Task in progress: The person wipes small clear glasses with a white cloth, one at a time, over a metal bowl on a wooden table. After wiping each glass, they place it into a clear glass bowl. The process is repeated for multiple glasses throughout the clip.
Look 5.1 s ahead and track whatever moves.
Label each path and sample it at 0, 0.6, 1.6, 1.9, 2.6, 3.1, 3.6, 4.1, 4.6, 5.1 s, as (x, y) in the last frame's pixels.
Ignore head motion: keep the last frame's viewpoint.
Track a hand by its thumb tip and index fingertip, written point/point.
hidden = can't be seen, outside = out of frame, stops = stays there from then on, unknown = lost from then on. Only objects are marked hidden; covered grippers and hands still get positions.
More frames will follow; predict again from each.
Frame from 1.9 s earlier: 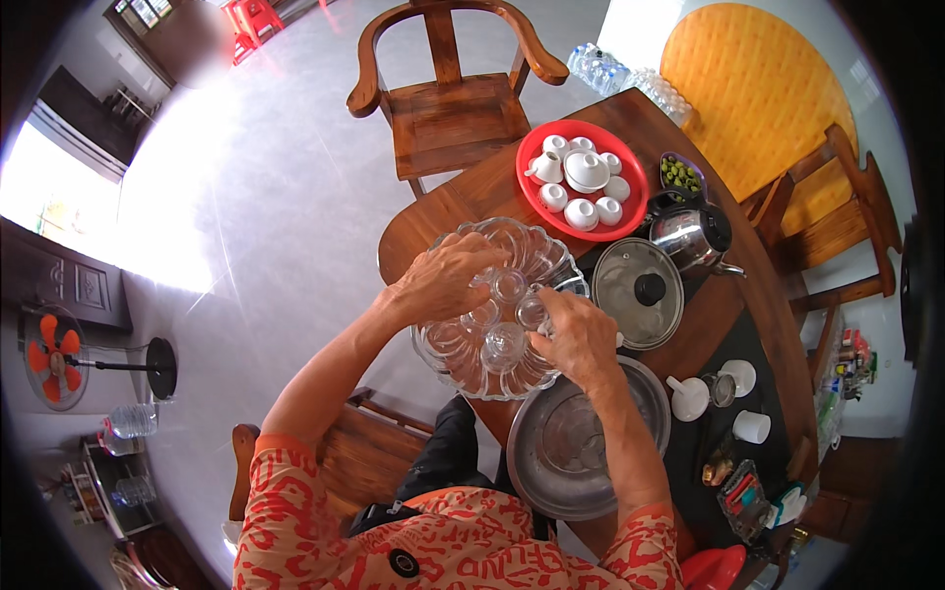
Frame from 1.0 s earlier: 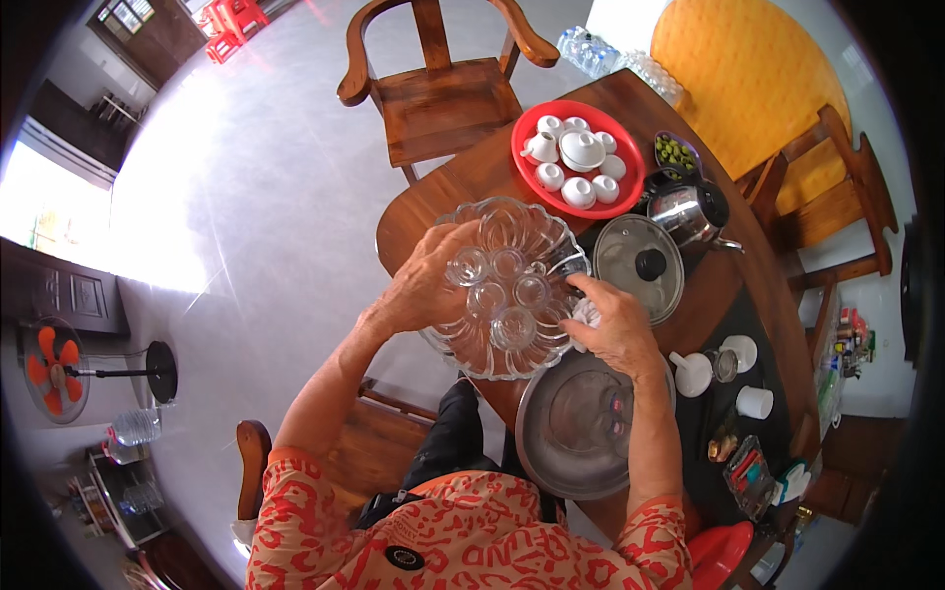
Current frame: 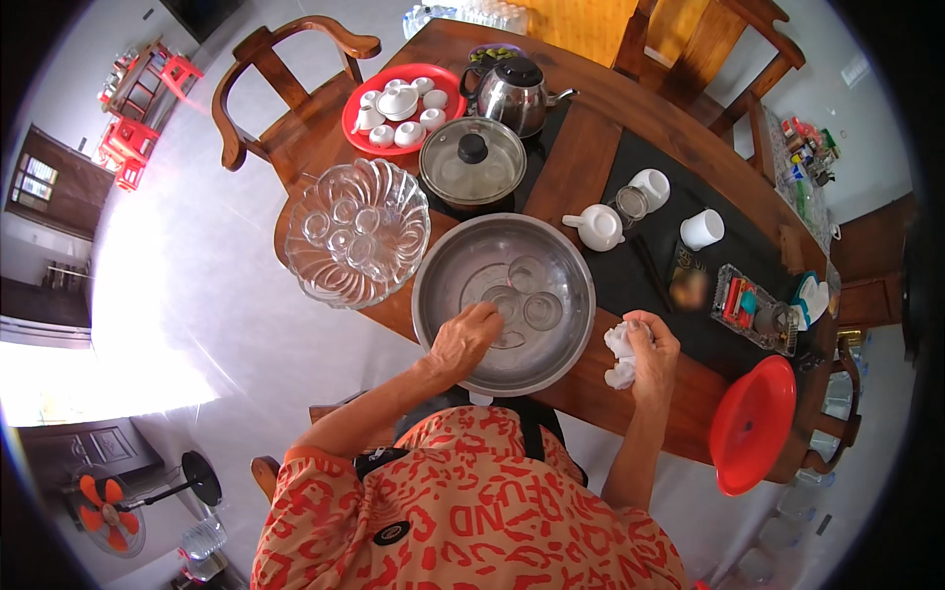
white cloth: (620, 355) (597, 355) (541, 350) (525, 366) (523, 348) (524, 313) (526, 366) (532, 368) (535, 389) (526, 336)
clear glass with red and blue logo: (501, 307) (507, 308) (533, 285) (489, 293) (482, 324) (495, 322) (484, 331) stops
left hand: (491, 331)/(495, 322) (476, 312)/(489, 318) (498, 304)/(479, 275) (512, 314)/(502, 277) (483, 338)/(481, 291) (490, 346)/(489, 300) (475, 347)/(481, 300) stops
right hand: (632, 319)/(627, 321) (613, 318)/(605, 315) (563, 315)/(569, 283) (524, 344)/(533, 301) (513, 350)/(500, 330) (526, 314)/(517, 295) (516, 366)/(502, 344) (525, 351)/(507, 339) (529, 353)/(499, 344) (531, 362)/(505, 326)

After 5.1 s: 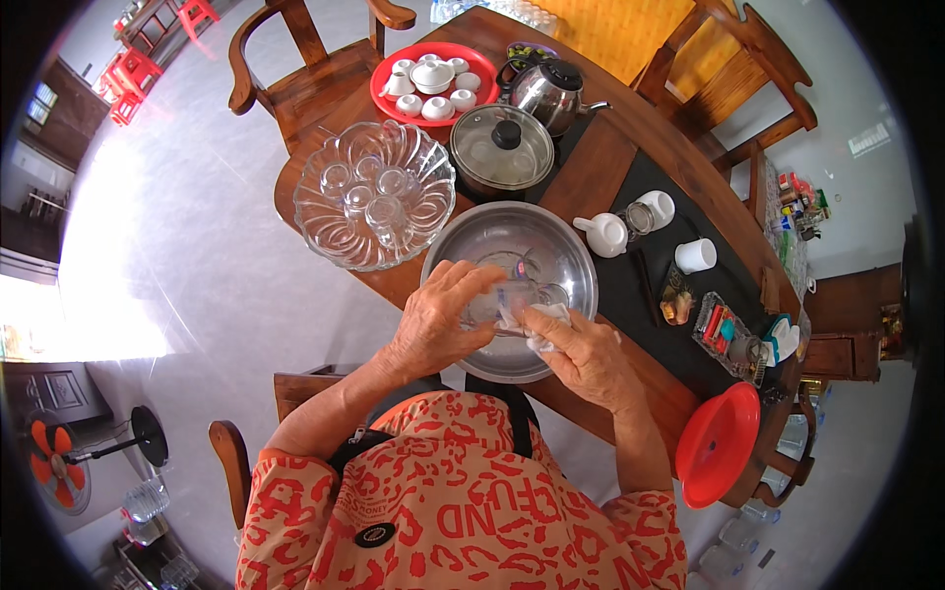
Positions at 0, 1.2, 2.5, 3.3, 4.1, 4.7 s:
white cloth: (540, 323) (538, 354) (550, 322) (509, 350) (565, 325) (535, 307)
clear glass with red and blue logo: (499, 307) (498, 318) (502, 329) (491, 331) (512, 294) (509, 288)
left hand: (483, 327)/(501, 274) (481, 326)/(502, 303) (496, 357)/(500, 314) (486, 355)/(504, 316) (512, 336)/(507, 276) (515, 320)/(518, 277)
right hand: (541, 349)/(523, 310) (514, 330)/(526, 334) (526, 329)/(551, 298) (518, 348)/(501, 323) (555, 343)/(571, 310) (536, 312)/(552, 281)

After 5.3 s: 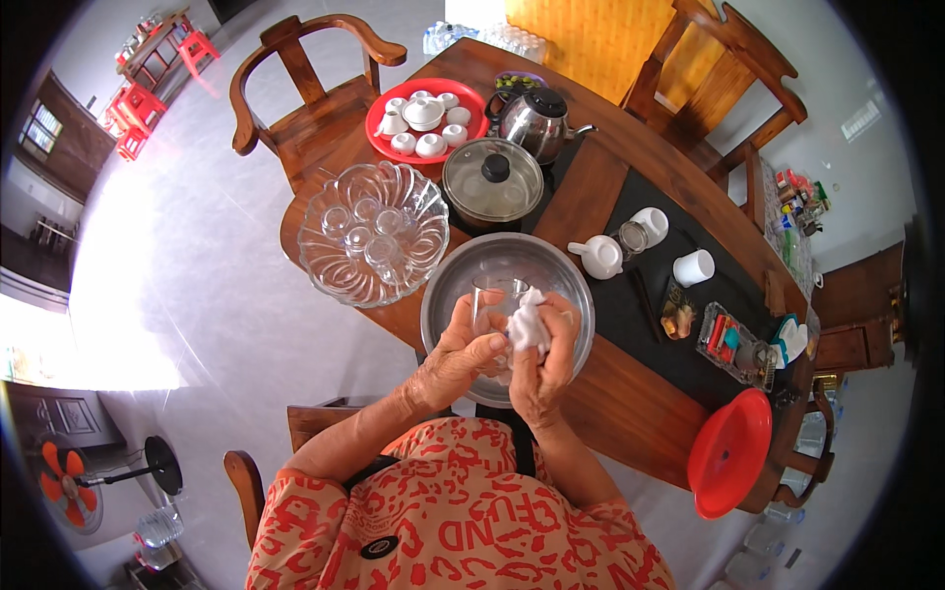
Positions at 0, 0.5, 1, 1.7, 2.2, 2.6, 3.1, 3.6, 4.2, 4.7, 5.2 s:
white cloth: (529, 324) (539, 300) (523, 315) (520, 336) (488, 347) (532, 296) (524, 326) (502, 352) (525, 316) (539, 324) (538, 324)
clear glass with red and blue logo: (495, 322) (501, 333) (491, 332) (497, 330) (490, 317) (493, 328) (477, 339) (469, 326) (486, 340) (497, 350) (501, 339)
left hand: (498, 338)/(502, 299) (493, 339)/(511, 310) (464, 308)/(507, 309) (483, 320)/(509, 309) (468, 315)/(491, 305) (487, 327)/(498, 298) (481, 384)/(494, 310) (471, 357)/(479, 295) (505, 373)/(501, 321) (520, 393)/(520, 335) (526, 372)/(514, 323)
right hand: (523, 333)/(533, 307) (537, 311)/(541, 287) (525, 325)/(532, 286) (515, 341)/(521, 309) (487, 361)/(501, 328) (531, 314)/(533, 288) (520, 338)/(523, 303) (507, 366)/(512, 314) (536, 312)/(520, 285) (556, 318)/(548, 294) (523, 343)/(527, 316)

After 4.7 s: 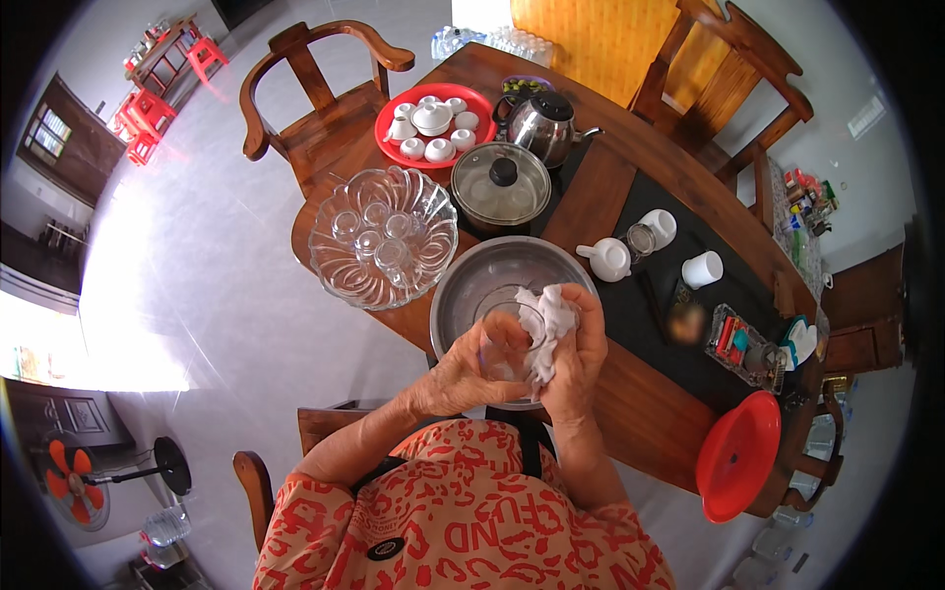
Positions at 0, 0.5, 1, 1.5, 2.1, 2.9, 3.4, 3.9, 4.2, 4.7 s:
white cloth: (545, 324) (544, 325) (511, 325) (523, 314) (527, 334) (523, 332) (515, 323) (523, 302) (501, 320) (520, 303)
clear glass with red and blue logo: (503, 351) (508, 341) (502, 337) (501, 334) (495, 322) (488, 313) (492, 320) (492, 329) (476, 324) (493, 334)
left hand: (527, 394)/(526, 336) (532, 373)/(521, 324) (525, 360)/(508, 312) (475, 292)/(525, 307) (466, 278)/(502, 296) (443, 279)/(499, 290) (453, 280)/(499, 288) (449, 291)/(511, 302) (437, 285)/(500, 290) (460, 295)/(506, 297)
right hand: (562, 319)/(554, 295) (529, 344)/(533, 317) (506, 346)/(503, 329) (514, 338)/(527, 313) (518, 328)/(526, 310) (519, 316)/(524, 313) (501, 348)/(514, 295) (521, 312)/(526, 274) (490, 351)/(487, 317) (521, 311)/(521, 278)

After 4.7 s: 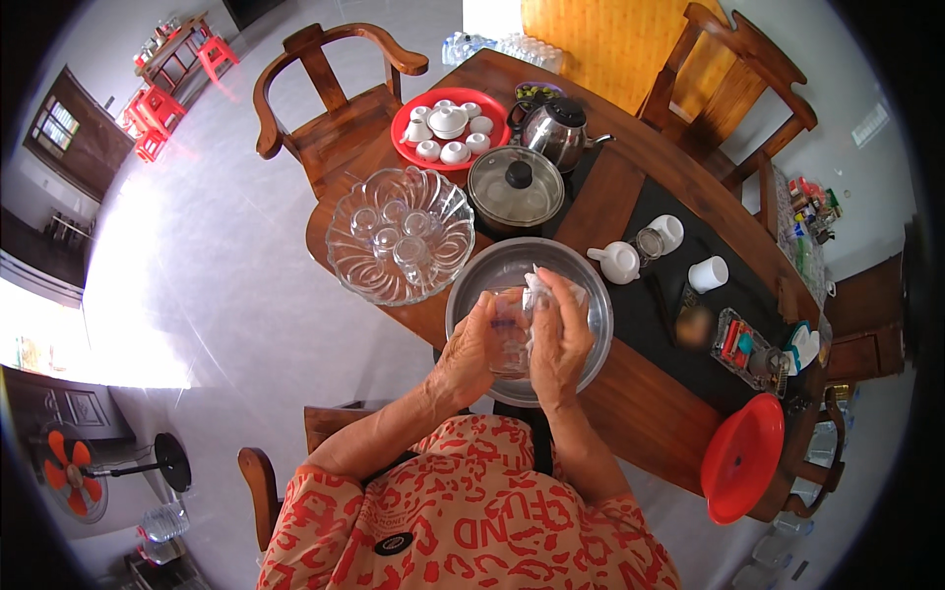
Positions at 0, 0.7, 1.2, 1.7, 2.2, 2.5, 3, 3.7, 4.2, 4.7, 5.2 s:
white cloth: (537, 299) (518, 314) (522, 328) (546, 339) (524, 346) (532, 323) (525, 342) (542, 341) (601, 307) (554, 354) (524, 390)
clear glass with red and blue logo: (509, 330) (497, 320) (494, 309) (504, 320) (510, 343) (508, 343) (510, 340) (512, 329) (521, 330) (524, 352) (512, 377)
left hand: (478, 291)/(521, 295) (454, 277)/(501, 279) (441, 263)/(484, 262) (493, 314)/(497, 322) (505, 359)/(512, 354) (506, 371)/(513, 362) (504, 375)/(509, 360) (495, 357)/(498, 357) (497, 357)/(503, 360) (500, 381)/(506, 377) (501, 404)/(504, 398)
right hand: (538, 307)/(539, 275) (524, 311)/(527, 279) (481, 348)/(522, 307) (522, 362)/(539, 333) (517, 364)/(524, 333) (522, 340)/(524, 309) (522, 359)/(522, 328) (535, 352)/(539, 323) (632, 294)/(624, 269) (554, 363)/(546, 336) (529, 401)/(518, 363)

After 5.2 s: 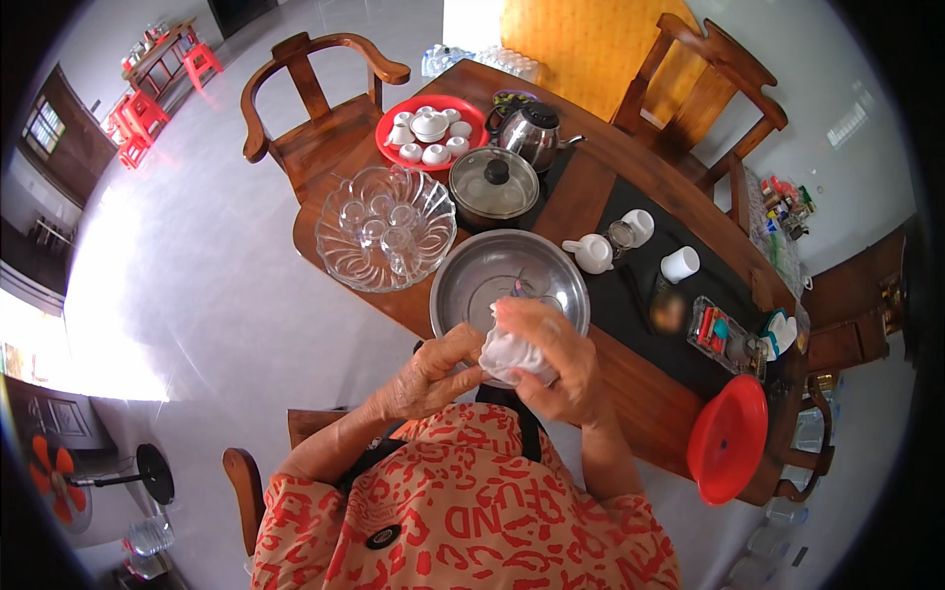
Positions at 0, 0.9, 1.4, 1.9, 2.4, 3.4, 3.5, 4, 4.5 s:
white cloth: (512, 353) (535, 313) (567, 285) (550, 294) (569, 288) (574, 350) (569, 351) (591, 335) (563, 333)
clear glass with red and blue logo: (499, 348) (515, 324) (543, 288) (526, 287) (562, 329) (545, 317) (544, 318) (555, 326) (532, 330)
left hand: (489, 374)/(492, 370) (491, 361)/(499, 354) (524, 312)/(528, 310) (510, 311)/(514, 308) (538, 346)/(544, 345) (535, 351)/(540, 347) (536, 351)/(542, 348) (543, 363)/(551, 353) (531, 335)/(540, 332)
right hand: (517, 366)/(506, 323) (540, 334)/(527, 297) (565, 308)/(566, 263) (550, 322)/(549, 284) (575, 310)/(564, 276) (564, 368)/(581, 336) (558, 370)/(575, 342) (594, 338)/(596, 312) (556, 350)/(562, 326)

